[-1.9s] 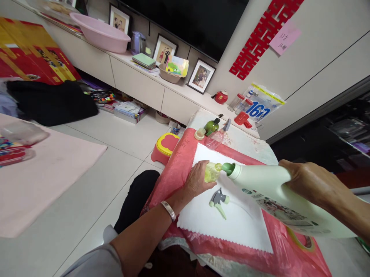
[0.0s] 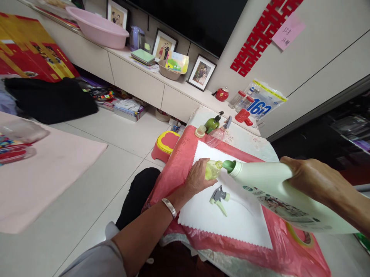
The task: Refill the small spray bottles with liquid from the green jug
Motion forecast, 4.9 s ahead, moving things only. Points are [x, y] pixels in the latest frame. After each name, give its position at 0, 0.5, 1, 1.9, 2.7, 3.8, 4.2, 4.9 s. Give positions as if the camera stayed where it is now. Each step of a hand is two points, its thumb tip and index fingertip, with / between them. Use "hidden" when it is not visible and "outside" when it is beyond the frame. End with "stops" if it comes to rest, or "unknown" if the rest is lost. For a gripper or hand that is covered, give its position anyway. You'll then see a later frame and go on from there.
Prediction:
pale green detergent jug: [281, 193] [281, 193] [280, 193] [280, 193] [279, 193] [265, 164] [270, 168] [270, 168]
right hand: [293, 181]/[286, 178] [292, 181]/[285, 178] [293, 180]/[286, 177] [293, 180]/[286, 177] [288, 184]/[282, 178] [265, 170]/[265, 168] [269, 189]/[276, 183] [229, 201]/[221, 196]

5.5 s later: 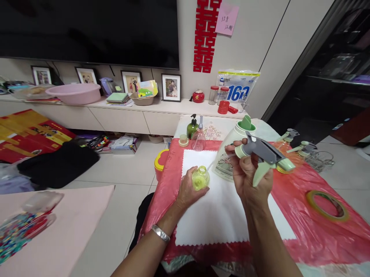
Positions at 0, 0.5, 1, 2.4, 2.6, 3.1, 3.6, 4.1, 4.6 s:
grey and green trigger spray head: [260, 153] [210, 164] [206, 169] [203, 168] [202, 167] [205, 171] [202, 167] [202, 169] [204, 172]
left hand: [206, 188]/[197, 168] [207, 188]/[196, 167] [204, 186]/[197, 167] [196, 171]/[197, 166] [198, 173]/[197, 165] [199, 174]/[199, 166] [198, 174]/[198, 166] [196, 178]/[198, 166] [197, 183]/[197, 167]
right hand: [242, 154]/[247, 140] [205, 168]/[203, 159] [202, 173]/[200, 163] [203, 172]/[197, 162] [202, 172]/[198, 162] [204, 174]/[201, 165] [204, 174]/[198, 165] [203, 174]/[200, 166] [203, 173]/[200, 167]

